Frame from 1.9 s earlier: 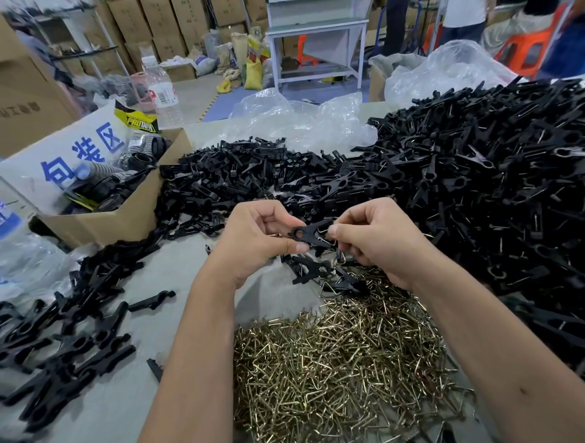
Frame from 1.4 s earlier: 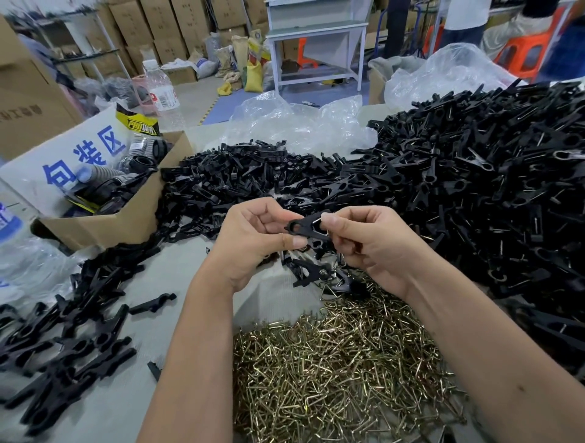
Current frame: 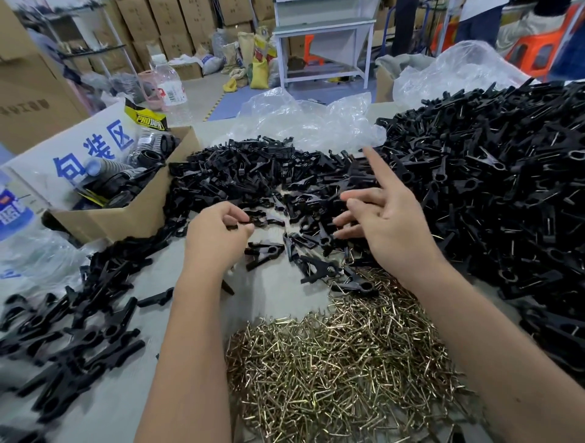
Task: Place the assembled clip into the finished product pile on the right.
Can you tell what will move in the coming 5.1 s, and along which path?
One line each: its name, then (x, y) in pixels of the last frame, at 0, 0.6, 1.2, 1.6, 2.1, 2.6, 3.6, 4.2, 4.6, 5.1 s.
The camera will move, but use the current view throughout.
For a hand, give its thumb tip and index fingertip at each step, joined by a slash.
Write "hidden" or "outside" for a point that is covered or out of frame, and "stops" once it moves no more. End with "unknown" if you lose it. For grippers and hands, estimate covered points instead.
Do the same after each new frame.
black plastic clip half: hidden hidden (246, 212) (293, 212) (304, 217) (302, 211) (307, 216) (317, 227) (264, 204) (280, 200)
black plastic clip half: hidden (291, 241) (293, 250) (321, 210) (317, 217) (316, 212) (316, 220) (324, 230) (265, 202) (282, 197)
left hand: (250, 223)/(248, 220) (273, 255)/(262, 247) (235, 210)/(254, 203) (300, 219)/(303, 210) (312, 229)/(311, 212) (306, 209)/(318, 217) (313, 222)/(321, 235) (316, 229)/(320, 210) (273, 209)/(256, 202) (285, 211)/(270, 200)
right hand: (352, 200)/(367, 150) (299, 259)/(283, 250) (296, 261)/(289, 260) (332, 216)/(322, 206) (323, 215)/(324, 208) (320, 220)/(323, 207) (324, 219)/(322, 210) (328, 222)/(334, 219) (298, 341)/(299, 322) (310, 241)/(301, 251)

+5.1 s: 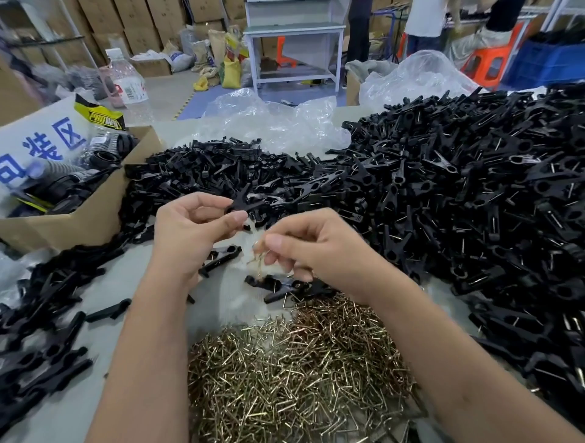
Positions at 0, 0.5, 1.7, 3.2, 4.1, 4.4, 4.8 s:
black plastic clip half: (241, 204) (254, 210) (236, 200) (282, 231) (290, 224) (293, 217) hidden
black plastic clip half: (243, 201) (255, 207) (238, 198) (284, 227) (292, 221) (295, 215) hidden
brass wire spring: (260, 259) (295, 235) (287, 242) (292, 226) hidden hidden hidden
left hand: (247, 215)/(231, 204) (255, 227)/(244, 209) (237, 210)/(226, 201) (283, 238)/(273, 221) (285, 238)/(252, 210) (288, 223)/(259, 204) (223, 219)/(215, 199)
right hand: (271, 245)/(262, 256) (293, 226)/(293, 228) (278, 246)/(276, 231) (295, 228)/(300, 229) (302, 208)/(278, 212) (304, 202)/(286, 204) (319, 199)/(340, 157)

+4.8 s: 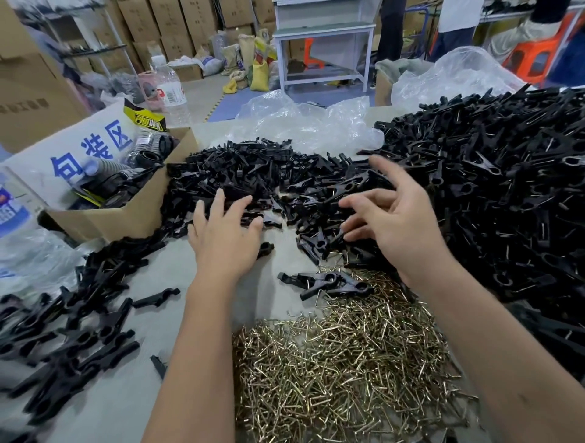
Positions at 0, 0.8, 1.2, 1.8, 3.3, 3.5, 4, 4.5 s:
black plastic clip half: hidden (296, 225) (286, 240) (296, 224) (308, 229) (265, 198) (255, 194) (296, 210)
black plastic clip half: hidden (312, 230) (319, 221) (328, 213) (316, 226) (266, 196) (257, 192) (298, 206)
brass wire spring: hidden hidden hidden hidden hidden hidden (281, 337) (325, 206)
left hand: (256, 217)/(249, 197) (307, 223)/(303, 217) (304, 208)/(296, 225) (297, 219)/(303, 202) (299, 221)/(302, 210) (251, 197)/(246, 186) (253, 197)/(245, 191) (293, 223)/(279, 205)
right hand: (354, 199)/(376, 157) (308, 241)/(304, 216) (318, 225)/(320, 222) (331, 217)/(323, 209) (321, 215)/(325, 221) (287, 288)/(294, 282) (279, 339)/(280, 335) (335, 212)/(332, 206)

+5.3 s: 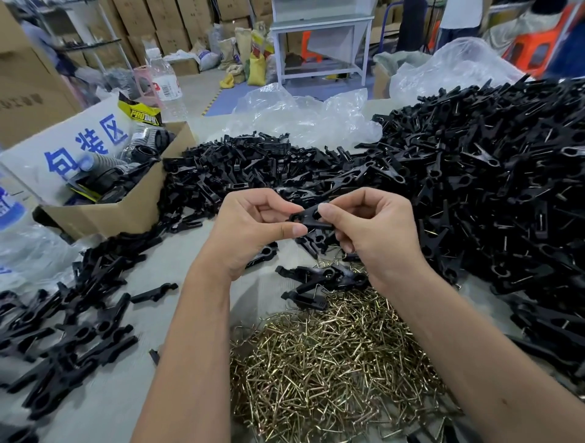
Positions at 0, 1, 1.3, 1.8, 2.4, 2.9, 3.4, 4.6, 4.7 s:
black plastic clip half: (311, 218) (331, 206) hidden hidden hidden hidden hidden hidden hidden
black plastic clip half: (312, 215) (333, 201) hidden hidden hidden hidden hidden hidden hidden
black plastic clip half: hidden hidden hidden (244, 208) (291, 227) (298, 227) (310, 216) (312, 211) (314, 206)
black plastic clip half: (304, 300) (304, 300) (304, 300) (298, 281) (318, 226) (329, 202) (325, 203) (321, 194) (316, 198)
left hand: (306, 232)/(299, 211) (325, 231)/(301, 199) (295, 285)/(295, 262) (249, 220)/(238, 214) (303, 240)/(294, 228) (302, 231)/(304, 215) (320, 229)/(307, 212) (319, 219)/(303, 196) (318, 218)/(302, 195)
right hand: (318, 211)/(331, 213) (342, 189)/(321, 189) (352, 192)/(374, 159) (292, 292)/(290, 283) (309, 238)/(309, 226) (325, 215)/(318, 202) (328, 202)/(317, 201) (334, 195)/(314, 192) (331, 199)/(311, 197)

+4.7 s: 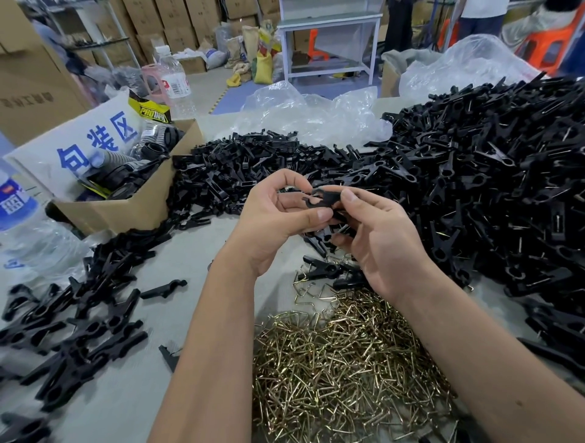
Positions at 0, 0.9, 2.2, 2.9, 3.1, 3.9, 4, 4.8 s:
black plastic clip half: (324, 205) (256, 187) (321, 209) (329, 209) (340, 203) (357, 202) (360, 201) (346, 201)
black plastic clip half: (327, 196) (258, 184) (322, 204) (331, 204) (341, 197) (358, 194) (362, 192) (346, 194)
brass wire spring: hidden (301, 277) (334, 205) (335, 206) (345, 200) hidden hidden hidden
left hand: (329, 217)/(312, 193) (267, 190)/(258, 184) (321, 224)/(315, 203) (331, 218)/(329, 197) (340, 212)/(336, 192) (352, 217)/(343, 193) (351, 219)/(341, 200) (332, 204)/(326, 200)
right hand: (342, 197)/(321, 195) (293, 283)/(294, 264) (336, 203)/(339, 205) (344, 204)/(320, 207) (355, 194)/(324, 202) (373, 181)/(352, 182) (376, 178)/(348, 182) (357, 194)/(333, 186)

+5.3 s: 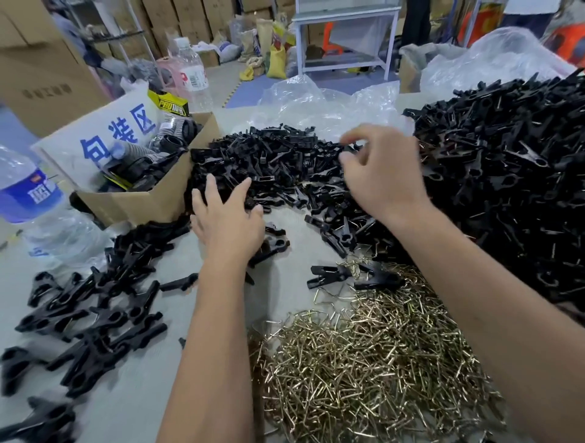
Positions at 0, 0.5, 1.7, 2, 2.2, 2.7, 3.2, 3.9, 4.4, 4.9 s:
bunch of black clip halves: (267, 160) (252, 160) (253, 193) (275, 212) (291, 210) stops
black plastic clip half: hidden hidden hidden hidden (286, 210) (264, 190) (338, 182) (340, 202) (332, 203) (356, 197)
black plastic clip half: hidden hidden hidden hidden (345, 214) (352, 213) (361, 193) (354, 195) (346, 205) (364, 200)
left hand: (256, 205)/(249, 179) (237, 190)/(231, 180) (246, 164)/(248, 152) (289, 210)/(286, 188) (297, 216)/(291, 200) (283, 178)/(283, 180) (339, 194)/(345, 175) (339, 200)/(343, 190) (331, 168)/(337, 207) (357, 179)/(352, 205)
right hand: (348, 155)/(343, 136) (249, 147)/(265, 123) (258, 174)/(253, 165) (308, 177)/(318, 199) (345, 187)/(357, 215) (351, 199)/(346, 188) (362, 199)/(365, 185) (369, 206)/(355, 187) (351, 215)/(346, 199) (364, 199)/(361, 191)

